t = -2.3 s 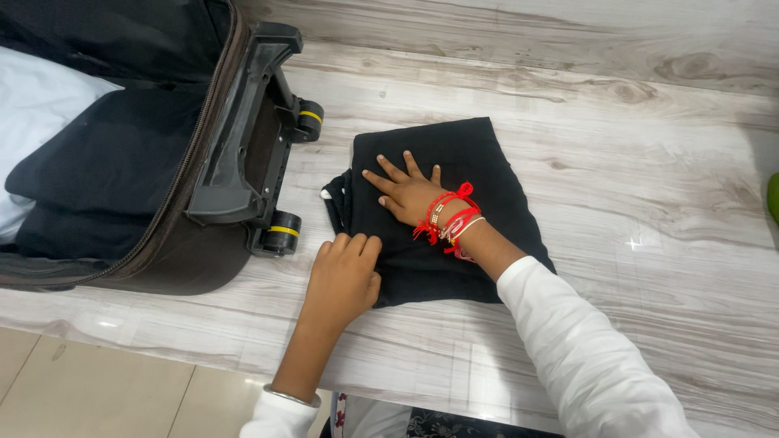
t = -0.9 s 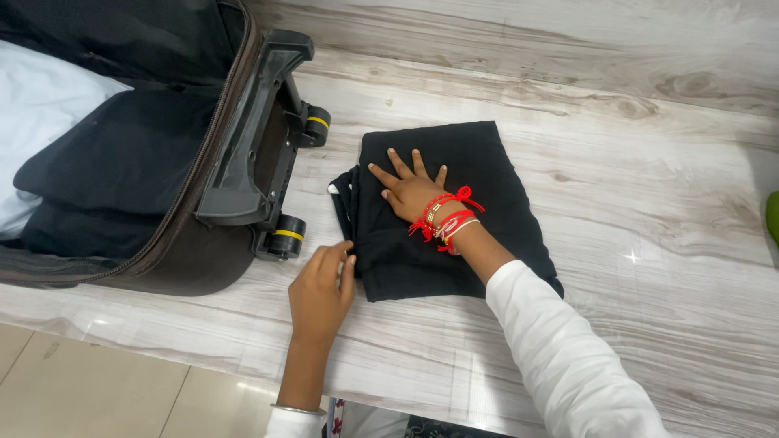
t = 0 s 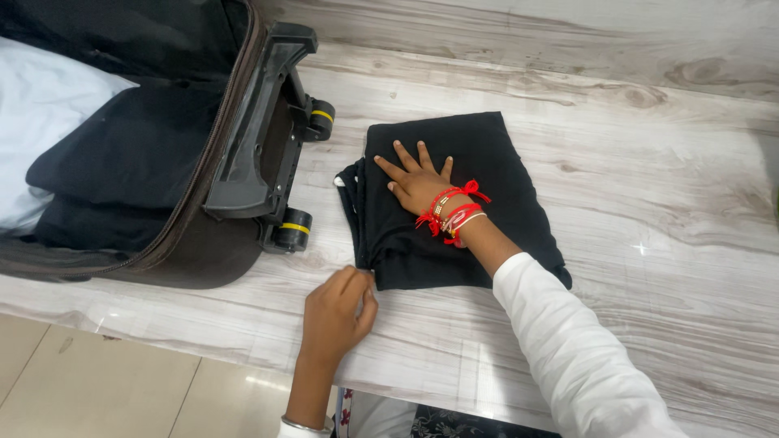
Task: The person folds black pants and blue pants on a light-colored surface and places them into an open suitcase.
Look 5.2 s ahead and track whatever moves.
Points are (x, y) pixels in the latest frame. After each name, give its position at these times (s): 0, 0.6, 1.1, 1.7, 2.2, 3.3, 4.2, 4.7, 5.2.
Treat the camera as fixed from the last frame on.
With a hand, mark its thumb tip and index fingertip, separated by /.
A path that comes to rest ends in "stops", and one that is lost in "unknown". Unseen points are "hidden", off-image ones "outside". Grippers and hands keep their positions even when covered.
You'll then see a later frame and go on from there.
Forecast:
folded black pants: (453, 203) (454, 205) (463, 251) (459, 244) (428, 245) (468, 276) (481, 267) (78, 146) (46, 149)
left hand: (367, 288)/(366, 284) (379, 279)/(378, 283) (392, 252)/(340, 210) (406, 255)/(353, 210) (296, 137)/(245, 97) (401, 283)/(383, 271) (370, 257)/(339, 159) outside (26, 159)/outside
right hand: (389, 188)/(376, 162) (390, 188)/(376, 163) (415, 237)/(398, 212) (523, 238)/(521, 200) (487, 249)/(477, 213) (552, 283)/(540, 259) (624, 253)/(604, 214) (205, 105)/(171, 49) (129, 183)/(101, 149)

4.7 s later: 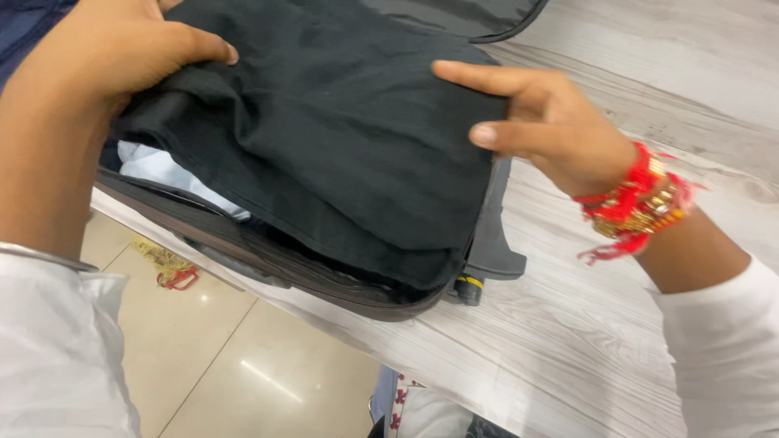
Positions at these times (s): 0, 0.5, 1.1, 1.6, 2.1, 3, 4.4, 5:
folded black pants: (329, 134) (222, 100) (201, 87) stops
brown wheeled suitcase: (304, 268) (304, 268) (304, 268) (279, 92) (323, 109) (302, 120) (534, 195) (534, 195)
left hand: (227, 54)/(202, 30) (189, 99)/(165, 53) (241, 113)/(240, 84) (322, 283)/(357, 233) (397, 283)/(365, 250) (415, 275)/(368, 260) (442, 334)/(429, 306) outside/(776, 433)
right hand: (478, 141)/(444, 73) (291, 156)/(274, 116) (389, 251)/(361, 218) (397, 289)/(396, 233) (390, 283)/(401, 239) (409, 274)/(417, 232) (543, 340)/(556, 288) outside

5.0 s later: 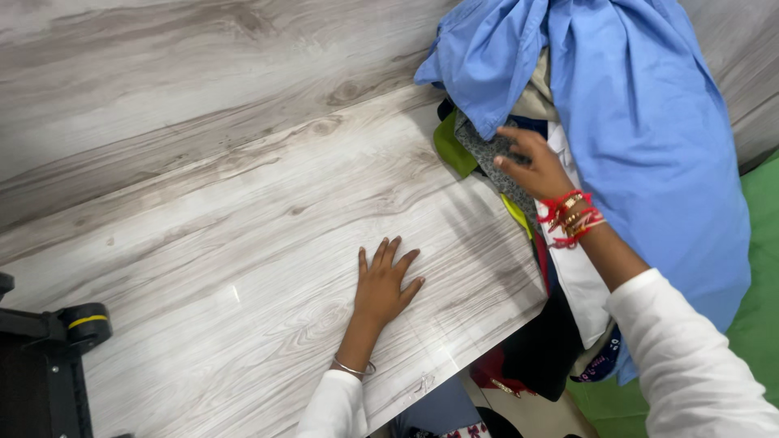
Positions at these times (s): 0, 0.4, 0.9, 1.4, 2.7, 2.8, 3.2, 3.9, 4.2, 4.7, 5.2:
light blue pants: (633, 134) (620, 125) (581, 187) (566, 203) (359, 197) (340, 198) (339, 231) (302, 244) (290, 248) (296, 262) (305, 257)
left hand: (422, 281)/(414, 254) (413, 271)/(406, 253) (406, 270)/(376, 236) (417, 292)/(423, 279) (190, 400)/(175, 394) (170, 407)/(156, 401) (106, 406)/(94, 401) (186, 433)/(175, 425) outside (243, 403)/(229, 387) outside/(221, 433)
right hand: (494, 166)/(497, 135) (484, 111)/(493, 84) (401, 361)/(386, 334) (535, 298)/(538, 277) (431, 131)/(412, 112) (399, 129)/(391, 112) (449, 246)/(436, 216) (416, 265)/(399, 250) (367, 253)/(347, 231) (368, 261)/(364, 244) (367, 312)/(349, 290)

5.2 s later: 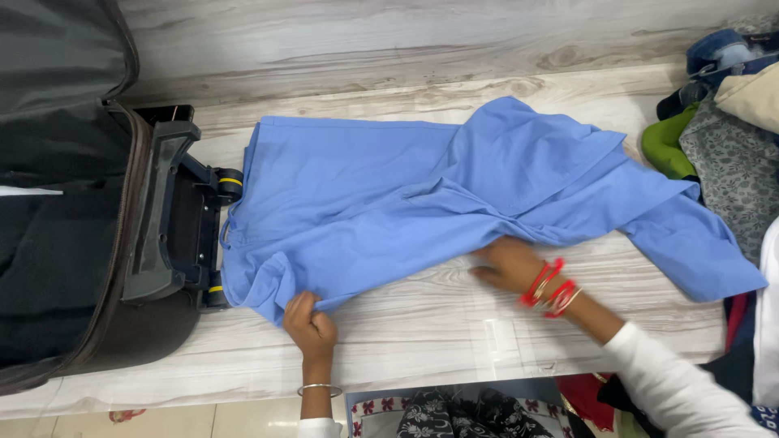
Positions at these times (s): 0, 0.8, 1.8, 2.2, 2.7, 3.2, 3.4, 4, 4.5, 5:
light blue pants: (444, 195) (432, 188) (434, 199) (434, 209) (433, 204) (417, 232) (409, 244) (406, 229) (394, 202) (398, 200)
left hand: (318, 313)/(320, 305) (335, 333)/(340, 325) (381, 334)/(365, 323) (357, 330)/(351, 327) (302, 317)/(302, 316) (271, 306)/(273, 305) (284, 295)/(282, 294) (345, 231)/(326, 206) (358, 204)/(322, 177) (344, 196)/(327, 179)
right hand: (473, 275)/(464, 246) (385, 288)/(384, 264) (440, 274)/(436, 254) (500, 228)/(500, 213) (683, 112)/(690, 99) (751, 243)/(743, 211) (645, 339)/(624, 305) (540, 180)/(552, 155) (513, 143)/(518, 119) (528, 271)/(522, 260)

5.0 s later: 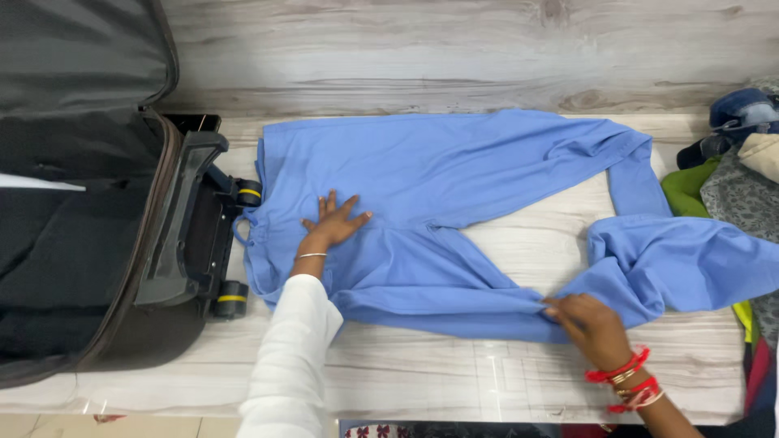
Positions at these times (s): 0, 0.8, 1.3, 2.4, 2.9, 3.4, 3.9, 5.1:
light blue pants: (426, 225) (425, 229) (470, 240) (474, 275) (453, 270) (459, 296) (408, 304) (418, 283)
left hand: (371, 216)/(355, 198) (322, 327)/(357, 307) (313, 381)/(312, 368) (257, 316)/(245, 320) (329, 308)/(315, 279) (308, 362)/(289, 330) (194, 396)/(179, 367) (411, 259)/(393, 233)
right hand: (555, 311)/(549, 298) (550, 350)/(502, 321) (597, 366)/(584, 326) (648, 174)/(646, 171) (456, 251)/(440, 226) (485, 273)/(471, 247) (555, 236)/(549, 214) (621, 188)/(620, 155)

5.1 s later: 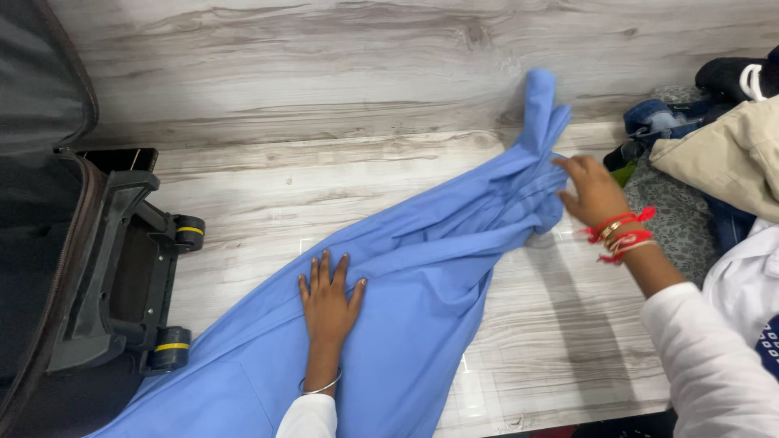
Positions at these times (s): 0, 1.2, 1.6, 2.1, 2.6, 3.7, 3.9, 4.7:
light blue pants: (371, 304) (363, 320) (355, 348) (360, 334) (417, 304) (432, 291) (405, 309) (399, 329)
left hand: (363, 280)/(343, 255) (348, 294)/(334, 263) (352, 322)/(337, 290) (345, 310)/(336, 283) (482, 215)/(481, 197) (516, 220)/(527, 207) (450, 265)/(452, 249) (364, 306)/(352, 288)
right hand: (556, 197)/(552, 165) (646, 270)/(638, 267) outside/(765, 261) (509, 248)/(516, 226) (506, 246)/(513, 224) (546, 245)/(542, 221) (552, 242)/(548, 232) (707, 216)/(713, 194)

